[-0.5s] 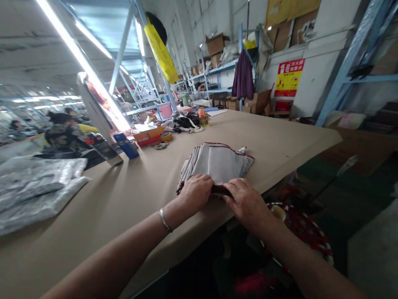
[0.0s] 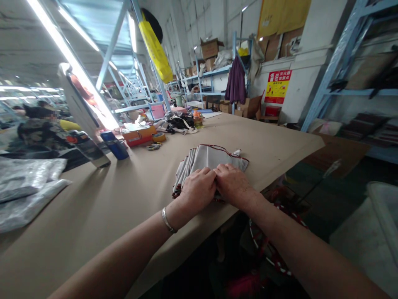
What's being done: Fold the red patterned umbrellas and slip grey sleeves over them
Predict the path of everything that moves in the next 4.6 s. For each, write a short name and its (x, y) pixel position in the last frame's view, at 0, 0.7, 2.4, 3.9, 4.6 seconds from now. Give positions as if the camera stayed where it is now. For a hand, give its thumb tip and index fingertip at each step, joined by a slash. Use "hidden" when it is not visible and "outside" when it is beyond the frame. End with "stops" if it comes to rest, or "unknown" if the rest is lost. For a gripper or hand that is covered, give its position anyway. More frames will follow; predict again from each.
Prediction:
grey-lined red patterned sleeve: (218, 160) (248, 192) (266, 221) (287, 233) hidden
left hand: (212, 181)/(213, 184) (243, 205)/(237, 203) (269, 224)/(267, 220) (193, 182)/(194, 185) (204, 185)/(201, 182)
right hand: (219, 178)/(219, 177) (268, 229)/(260, 226) (264, 224)/(268, 232) (292, 222)/(292, 218) (215, 181)/(217, 185)

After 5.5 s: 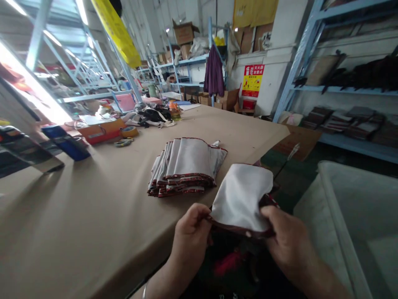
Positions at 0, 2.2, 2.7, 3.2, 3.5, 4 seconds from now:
grey-lined red patterned sleeve: (243, 199) (232, 209) (249, 205) (264, 201) hidden hidden
left hand: (209, 216)/(207, 219) (222, 220)/(217, 223) (184, 189)/(189, 186) (178, 178)/(178, 184) (177, 171)/(181, 171) (174, 171)/(179, 165)
right hand: (259, 229)/(252, 219) (248, 214)/(241, 208) unknown

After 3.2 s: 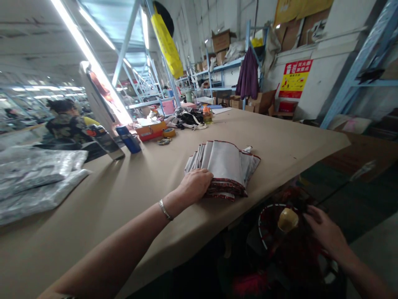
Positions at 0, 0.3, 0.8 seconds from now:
left hand: (211, 180)/(210, 185) (210, 173)/(213, 173) (208, 173)/(212, 167)
right hand: (306, 215)/(307, 211) (228, 182)/(226, 179) (227, 175)/(224, 178)

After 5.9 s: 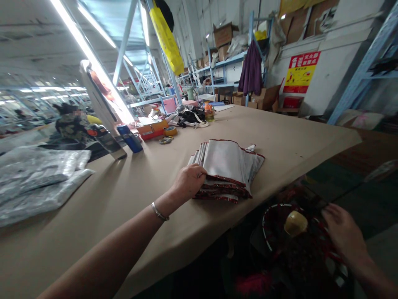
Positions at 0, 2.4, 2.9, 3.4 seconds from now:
grey-lined red patterned sleeve: (225, 161) (292, 208) (316, 197) (310, 220)
left hand: (202, 175)/(208, 177) (276, 218)/(273, 218) (273, 224)/(271, 219) (213, 179)/(217, 179)

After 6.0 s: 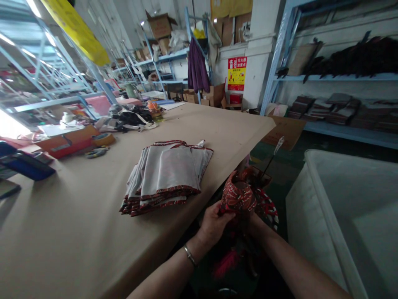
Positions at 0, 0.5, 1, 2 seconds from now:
grey-lined red patterned sleeve: (177, 169) (177, 169) (177, 169) (175, 159)
left hand: (233, 213)/(231, 201) (221, 225)/(222, 222) (161, 194)/(171, 187) (166, 181)/(170, 184)
right hand: (234, 203)/(226, 209) (240, 216)/(230, 207) unknown

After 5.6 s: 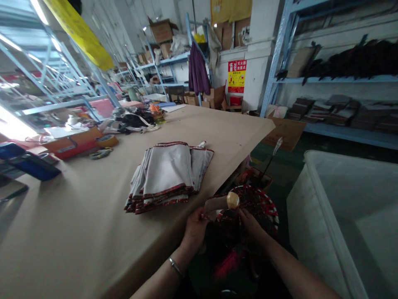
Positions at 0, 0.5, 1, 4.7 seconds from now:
grey-lined red patterned sleeve: (221, 206) (250, 165) hidden hidden
grey-lined red patterned sleeve: (168, 169) (168, 169) (168, 169) (228, 199)
left hand: (215, 215)/(213, 215) (189, 169)/(195, 164) (166, 195)/(168, 193) (216, 210)/(217, 210)
right hand: (237, 216)/(235, 211) (241, 175)/(235, 171) unknown

